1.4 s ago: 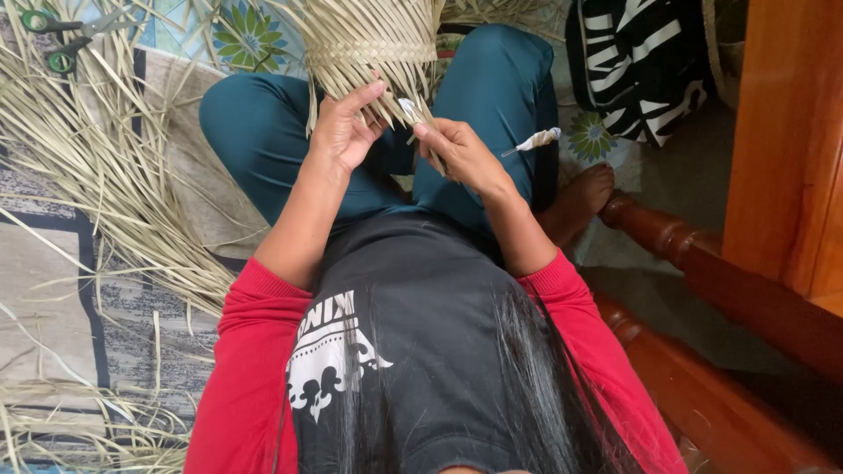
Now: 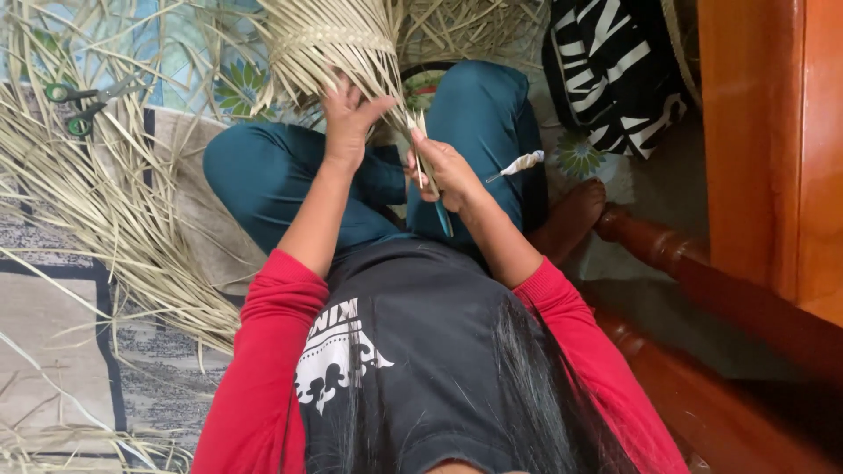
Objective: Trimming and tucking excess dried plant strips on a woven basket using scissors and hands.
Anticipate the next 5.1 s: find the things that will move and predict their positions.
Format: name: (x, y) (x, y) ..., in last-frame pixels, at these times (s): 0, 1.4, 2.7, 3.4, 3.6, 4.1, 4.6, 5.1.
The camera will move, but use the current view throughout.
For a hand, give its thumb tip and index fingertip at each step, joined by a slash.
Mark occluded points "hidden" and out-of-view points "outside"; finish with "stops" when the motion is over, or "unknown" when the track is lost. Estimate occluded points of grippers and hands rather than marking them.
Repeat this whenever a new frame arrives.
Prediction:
woven straw basket: (336, 39) (341, 59) (344, 67) (362, 61) stops
knife with blue handle: (429, 178) (401, 137) (398, 147) (400, 138) (400, 138) (407, 147) (412, 158) (411, 158)
left hand: (387, 105)/(348, 54) (360, 104)/(374, 102) (365, 111)/(379, 106) (360, 107)/(373, 117) (355, 106)/(366, 106) (373, 106)/(372, 108) (377, 108)/(377, 110) (372, 108)/(379, 111)
right hand: (419, 129)/(414, 164) (389, 133)/(398, 152) (396, 137)/(397, 155) (402, 133)/(392, 143) (398, 134)/(403, 154) (386, 139)/(395, 149) (401, 132)/(401, 153) (399, 135)/(399, 159)

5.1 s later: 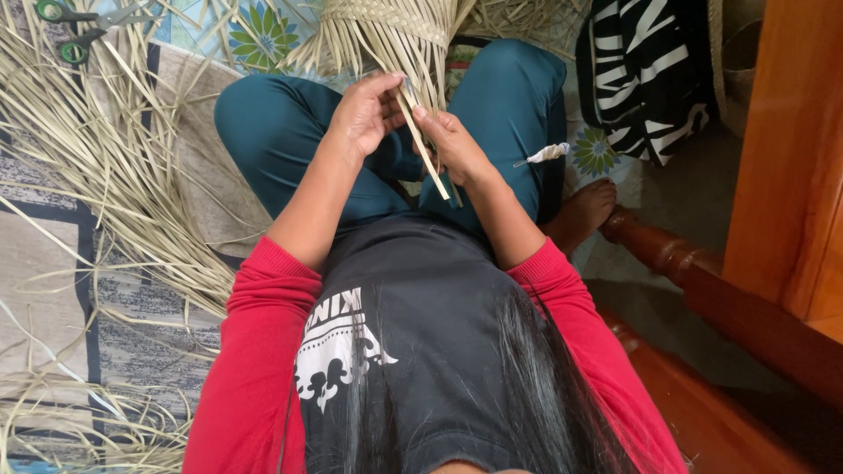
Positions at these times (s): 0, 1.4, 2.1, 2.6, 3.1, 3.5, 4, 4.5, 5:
woven straw basket: (389, 29) (396, 27) (397, 24) (391, 23) (394, 26) (394, 31) (395, 18) (395, 16) (380, 10)
knife with blue handle: (431, 137) (423, 121) (431, 124) (430, 138) (431, 141) (404, 142) (447, 128) stops
bunch of straw offcuts: hidden hidden hidden hidden hidden (398, 132) (458, 107) (459, 112) (457, 104)
left hand: (393, 77)/(401, 81) (394, 77)/(400, 74) (395, 72)/(391, 78) (387, 65)/(400, 69) (389, 70)/(389, 71) (388, 86)/(387, 89) (397, 69)/(390, 57) (419, 66)/(417, 66) (391, 35)/(397, 32)
right hand: (421, 110)/(417, 136) (418, 106)/(420, 139) (416, 109)/(412, 116) (413, 108)/(414, 131) (415, 111)/(415, 134) (396, 138)/(399, 151) (450, 95)/(439, 119) (481, 83)/(442, 113) (472, 92)/(437, 112)

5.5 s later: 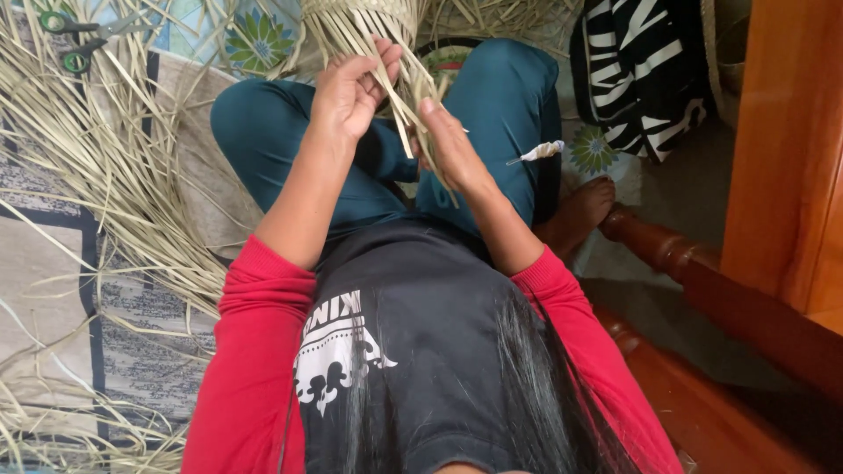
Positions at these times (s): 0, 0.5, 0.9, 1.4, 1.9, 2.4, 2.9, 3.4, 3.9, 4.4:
woven straw basket: (362, 20) (366, 24) (378, 26) (375, 29) (365, 26) (364, 24) (382, 28) (380, 29) (380, 29) (399, 32)
knife with blue handle: (432, 145) (423, 152) (426, 153) (451, 122) (503, 90) (502, 86) (416, 118) (419, 131) (419, 137) (412, 124)
bunch of straw offcuts: (429, 125) (421, 132) (422, 133) (446, 109) (487, 88) (469, 107) hidden hidden hidden hidden
left hand: (372, 63)/(376, 40) (380, 60)/(382, 61) (384, 69)/(382, 67) (376, 72)/(376, 71) (367, 62)/(368, 57) (354, 60)/(351, 53) (379, 78)/(382, 70) (377, 83)/(382, 73) (379, 79)/(383, 77) (388, 82)/(382, 83)
right hand: (428, 101)/(406, 121) (414, 112)/(405, 137) (420, 107)/(410, 137) (446, 112)/(430, 113) (504, 90)/(497, 40) (495, 100)/(487, 79) (409, 109)/(408, 130) (423, 92)/(394, 126) (410, 119)/(402, 133) (407, 118)/(407, 135)

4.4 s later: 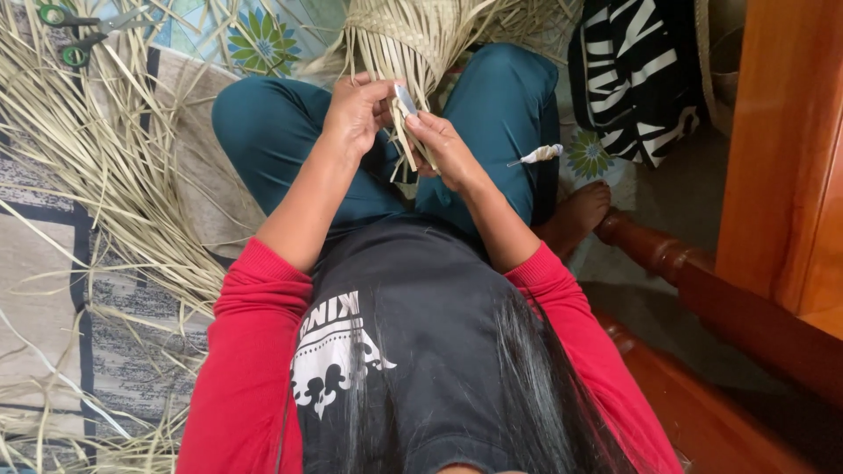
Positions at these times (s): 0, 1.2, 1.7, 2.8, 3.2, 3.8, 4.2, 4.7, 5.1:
knife with blue handle: (418, 125) (441, 115) (438, 119) (432, 129) (432, 130) (400, 146) (434, 116) (427, 118) (425, 123)
left hand: (394, 83)/(388, 83) (407, 88)/(404, 88) (405, 84)/(405, 83) (400, 80)/(401, 81) (401, 79)/(403, 79) (409, 84)/(405, 87) (407, 88)/(406, 89) (395, 76)/(403, 86) (395, 79)/(397, 82)
right hand: (412, 119)/(412, 137) (438, 115)/(439, 129) (425, 122)/(427, 131) (427, 115)/(429, 140) (427, 114)/(428, 141) (399, 141)/(392, 156) (419, 117)/(421, 123) (417, 115)/(422, 136) (421, 114)/(421, 139)

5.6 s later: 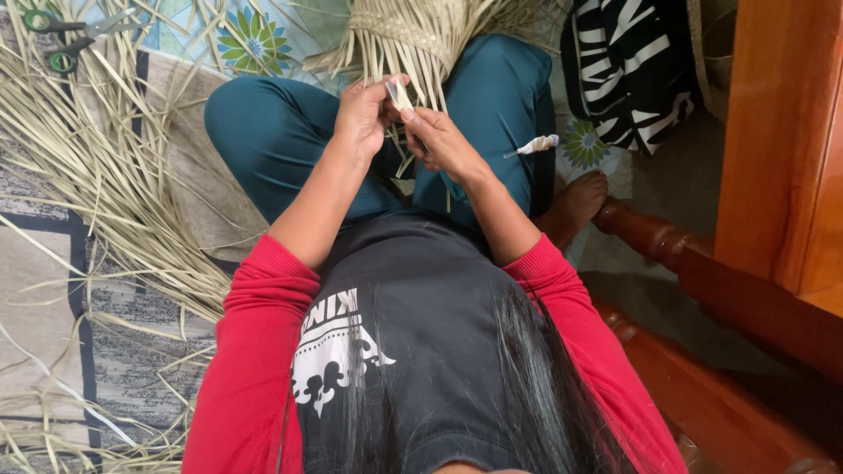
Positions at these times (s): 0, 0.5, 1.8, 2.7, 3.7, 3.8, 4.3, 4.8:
woven straw basket: (408, 34) (405, 30) (406, 33) (393, 33) (386, 32) stops
knife with blue handle: (411, 116) (435, 108) (426, 131) (457, 125) (424, 126) (425, 127) (426, 131) (414, 124)
bunch of straw offcuts: (406, 108) (430, 115) (424, 121) (463, 100) (423, 114) (424, 114) (423, 116) (410, 111)
left hand: (392, 84)/(401, 77) (395, 85)/(399, 79) (396, 82)/(398, 75) (411, 96)/(390, 61) (395, 75)/(381, 68) (394, 74)/(385, 65) (389, 73)/(380, 66) (379, 79)/(370, 81)
right hand: (408, 110)/(413, 137) (422, 119)/(415, 96) (418, 108)/(417, 134) (467, 81)/(453, 112) (419, 106)/(407, 118) (420, 107)/(408, 117) (418, 108)/(416, 127) (412, 117)/(406, 127)

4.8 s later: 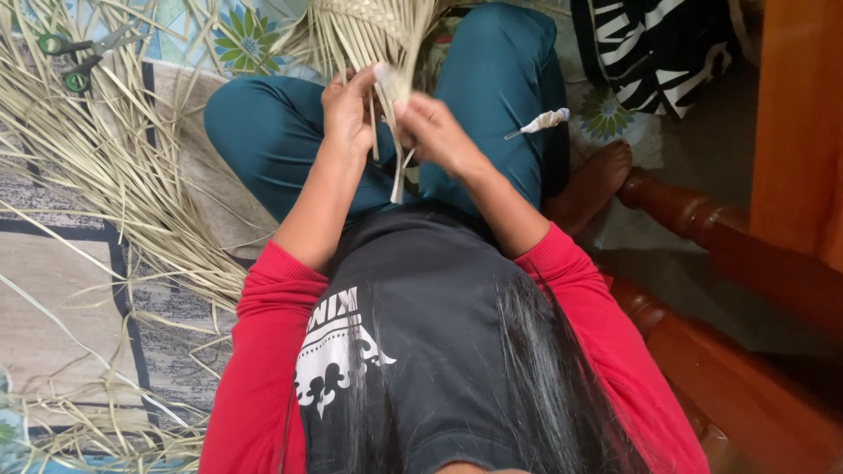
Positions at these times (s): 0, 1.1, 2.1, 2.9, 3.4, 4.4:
bunch of straw offcuts: (399, 103) (406, 103) (409, 100) (388, 109) (406, 102) (412, 119)
left hand: (370, 70)/(362, 72) (382, 66)/(375, 64) (378, 54)/(379, 69) (385, 69)/(386, 74) (381, 53)/(384, 61) (373, 56)/(388, 62)
right hand: (401, 109)/(397, 120) (401, 97)/(403, 125) (403, 95)/(404, 115) (390, 122)/(386, 131) (394, 105)/(393, 114) (403, 104)/(406, 124)

